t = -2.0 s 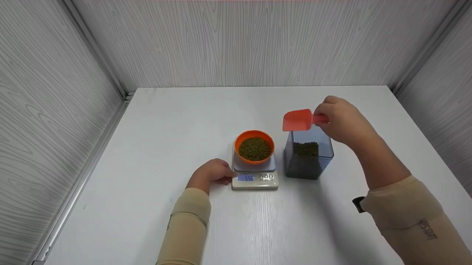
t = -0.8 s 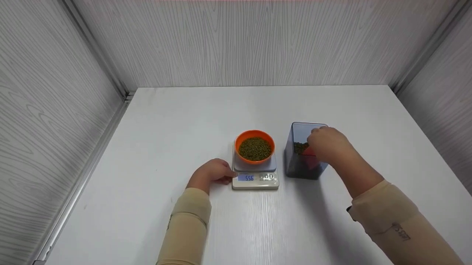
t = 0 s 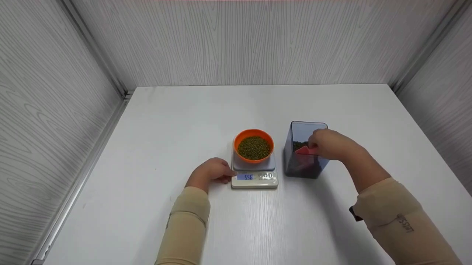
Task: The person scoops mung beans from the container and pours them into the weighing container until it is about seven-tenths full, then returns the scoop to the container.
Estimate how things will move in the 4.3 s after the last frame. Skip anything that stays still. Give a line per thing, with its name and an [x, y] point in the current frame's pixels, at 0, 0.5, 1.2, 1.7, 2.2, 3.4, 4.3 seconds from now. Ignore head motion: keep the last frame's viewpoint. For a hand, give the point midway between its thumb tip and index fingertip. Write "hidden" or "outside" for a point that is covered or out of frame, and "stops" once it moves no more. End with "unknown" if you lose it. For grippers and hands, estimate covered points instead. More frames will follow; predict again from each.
red plastic scoop: [305, 155] [303, 154] [303, 150] [307, 147] [312, 146] [319, 145] [291, 133]
right hand: [309, 148] [307, 148] [309, 145] [313, 143] [319, 142] [329, 144] [302, 131]

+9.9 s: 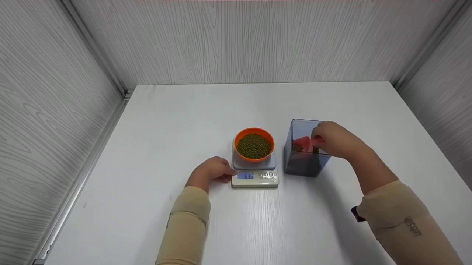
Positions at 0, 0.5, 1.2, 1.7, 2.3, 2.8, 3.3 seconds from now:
red plastic scoop: [305, 144] [310, 143] [316, 143] [318, 141] [316, 134] [289, 132] [282, 135]
right hand: [311, 139] [317, 139] [325, 138] [329, 138] [327, 132] [299, 129] [292, 130]

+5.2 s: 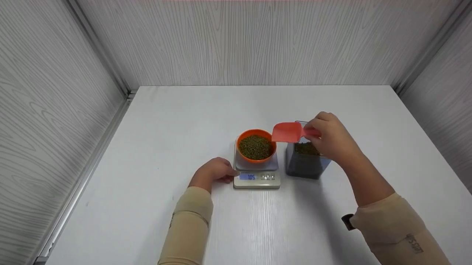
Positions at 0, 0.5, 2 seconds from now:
red plastic scoop: [292, 132] [320, 134] [302, 151]
right hand: [303, 131] [331, 133] [306, 145]

